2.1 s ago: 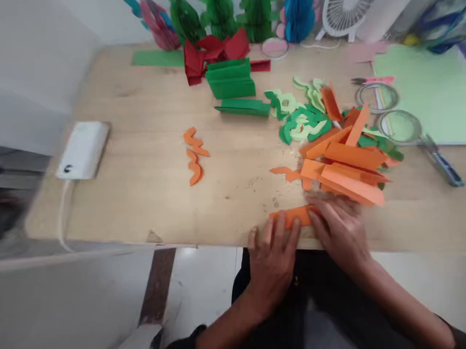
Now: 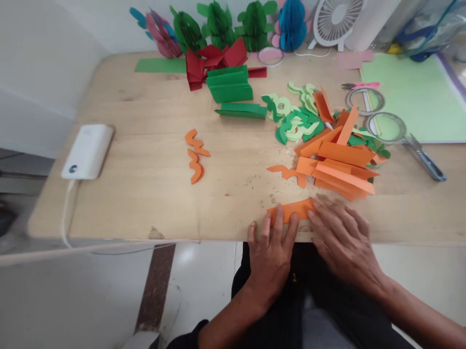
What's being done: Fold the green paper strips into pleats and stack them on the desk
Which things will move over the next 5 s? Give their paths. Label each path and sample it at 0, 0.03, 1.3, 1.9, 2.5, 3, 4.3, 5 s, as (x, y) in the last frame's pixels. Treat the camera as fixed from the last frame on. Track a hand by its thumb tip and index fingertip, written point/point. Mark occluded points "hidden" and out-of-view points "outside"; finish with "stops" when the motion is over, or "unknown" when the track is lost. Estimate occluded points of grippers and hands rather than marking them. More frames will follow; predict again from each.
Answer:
folded orange paper strip: (293, 210) (293, 210) (291, 214) (290, 217) (303, 190) (304, 201) (312, 184) (312, 184)
folded green paper strip: (242, 111) (242, 111) (242, 111) (242, 111) (242, 111) (248, 110) (248, 134) (246, 134)
left hand: (287, 237)/(296, 217) (287, 236)/(296, 217) (258, 254)/(268, 227) (275, 228)/(281, 215) (251, 185)/(258, 168) (246, 121)/(252, 108) (241, 141)/(249, 140) (252, 146)/(251, 143)
right hand: (316, 236)/(307, 216) (319, 235)/(311, 215) (310, 234)/(299, 220) (303, 225)/(292, 212) (323, 203)/(313, 190) (277, 225)/(261, 212) (299, 213)/(286, 199) (304, 221)/(291, 208)

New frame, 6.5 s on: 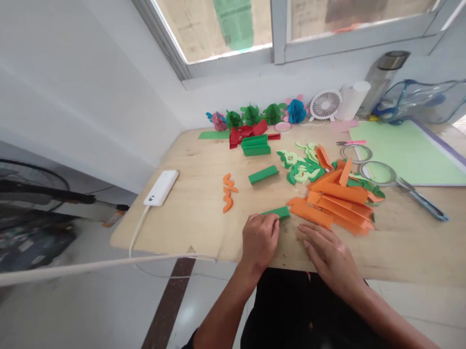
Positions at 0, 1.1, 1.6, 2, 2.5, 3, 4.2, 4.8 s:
folded green paper strip: (275, 214) (286, 232) (285, 231) (272, 230) (271, 231) (277, 232) (297, 222) (297, 230)
folded green paper strip: hidden hidden hidden (289, 216) (268, 203) stops
left hand: (274, 221)/(279, 223) (269, 242)/(274, 239) (260, 240)/(267, 237) (251, 240)/(256, 241) (250, 241)/(256, 238) (253, 237)/(257, 232) (232, 231)/(228, 221) (227, 225)/(225, 217)
right hand: (307, 244)/(297, 232) (304, 231)/(299, 235) (307, 230)/(303, 239) (310, 220)/(304, 220) (295, 231)/(288, 231) (303, 233)/(297, 237) (315, 235)/(322, 247) (318, 247)/(322, 256)

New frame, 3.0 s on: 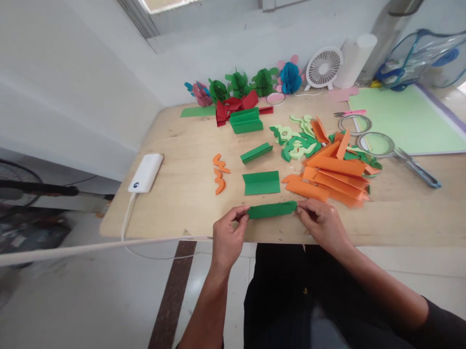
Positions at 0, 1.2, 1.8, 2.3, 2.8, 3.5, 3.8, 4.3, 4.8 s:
folded green paper strip: (272, 209) (290, 199) (292, 206) (307, 213) (314, 216) (316, 216) (317, 213) (314, 211) (312, 211)
folded green paper strip: (261, 182) (261, 182) (261, 182) (261, 182) (262, 180) (246, 171) stops
folded green paper strip: hidden hidden (280, 213) (280, 213) (277, 205) (267, 188) stops
left hand: (247, 216)/(251, 210) (225, 212)/(220, 202) (220, 206)/(217, 198) (230, 214)/(224, 193) (264, 213)/(271, 214) (293, 226)/(297, 211) (297, 214)/(298, 200) (326, 251)/(323, 222) (323, 249)/(322, 224)
right hand: (298, 209)/(293, 213) (311, 210)/(318, 221) (313, 221)/(317, 229) (327, 230)/(328, 237) (339, 231)/(338, 233) (334, 231)/(333, 232) (330, 220)/(333, 224) (329, 219)/(331, 210) (330, 232)/(321, 219)

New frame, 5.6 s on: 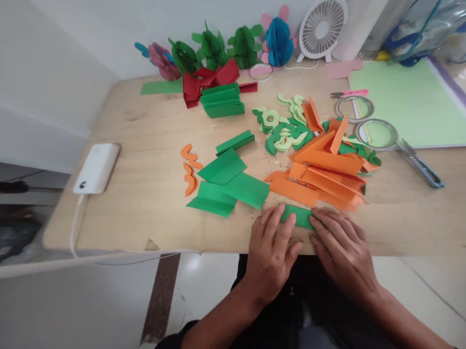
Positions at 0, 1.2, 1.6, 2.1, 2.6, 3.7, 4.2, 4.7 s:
folded green paper strip: (299, 217) (299, 220) (298, 219) (302, 223) stops
left hand: (297, 242)/(295, 216) (284, 231)/(294, 220) (288, 226)/(293, 215) (290, 227)/(293, 216) (290, 227)/(290, 223) stops
right hand: (315, 236)/(310, 221) (309, 231)/(303, 215) (308, 229)/(302, 208) (306, 232)/(301, 211) (305, 230)/(303, 219) (303, 232)/(300, 219) (311, 231)/(307, 219) (322, 254)/(309, 241)

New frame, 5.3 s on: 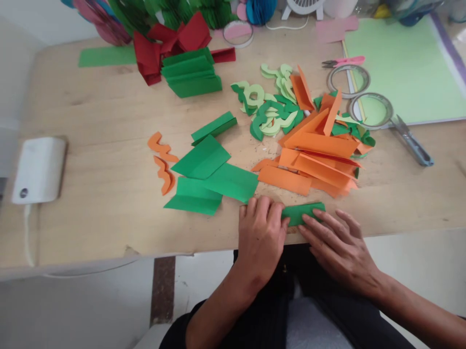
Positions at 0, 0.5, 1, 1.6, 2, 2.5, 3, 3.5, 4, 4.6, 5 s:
folded green paper strip: (297, 214) (297, 215) (299, 224) (297, 235) (296, 238) (292, 234) (289, 232) (290, 237) (287, 240) stops
left hand: (281, 218)/(284, 216) (287, 226)/(285, 215) (287, 227)/(289, 219) (293, 234)/(293, 242) (293, 238)/(292, 247) (292, 234)/(286, 248) (289, 233)/(280, 247) (293, 240)/(286, 236) (287, 236)/(277, 240) (290, 236)/(283, 238) (292, 239)/(284, 243)
right hand: (314, 245)/(299, 231) (315, 239)/(302, 223) (300, 224)/(305, 223) (297, 230)/(299, 238) (300, 226)/(300, 248) (299, 226)/(306, 248) (291, 230)/(301, 247) (289, 235)/(290, 258) (292, 234)/(290, 254) (291, 236)/(289, 255) (293, 237)/(298, 256)

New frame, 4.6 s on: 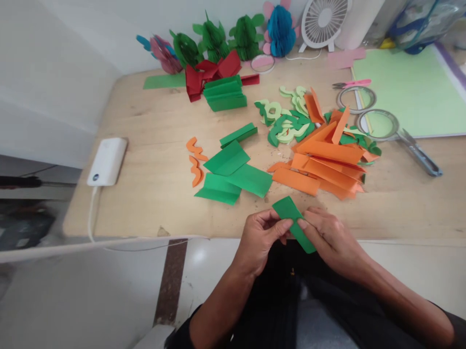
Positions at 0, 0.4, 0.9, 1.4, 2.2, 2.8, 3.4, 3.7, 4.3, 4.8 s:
folded green paper strip: (295, 223) (295, 224) (295, 219) (297, 220) (296, 220) (300, 222) (307, 219) (308, 178) stops
folded green paper strip: (252, 179) (252, 179) (252, 179) (252, 179) (252, 179) (252, 179) (252, 179) (252, 179) (250, 181) (287, 219)
left hand: (297, 221)/(291, 227) (299, 224)/(292, 231) (295, 222)/(290, 229) (297, 228)/(293, 235) (292, 223)/(287, 231) (300, 229)/(292, 236) (264, 209)/(263, 214) (257, 207)/(261, 199) (239, 190)/(249, 190) (285, 234)/(294, 233)
right hand: (298, 223)/(296, 242) (300, 223)/(304, 244) (293, 225)/(302, 237) (294, 234)/(299, 239) (302, 237)/(308, 246) (300, 236)/(299, 246) (311, 231)/(323, 244) (321, 189)/(322, 184) (315, 222)/(306, 212) (307, 233)/(301, 231)

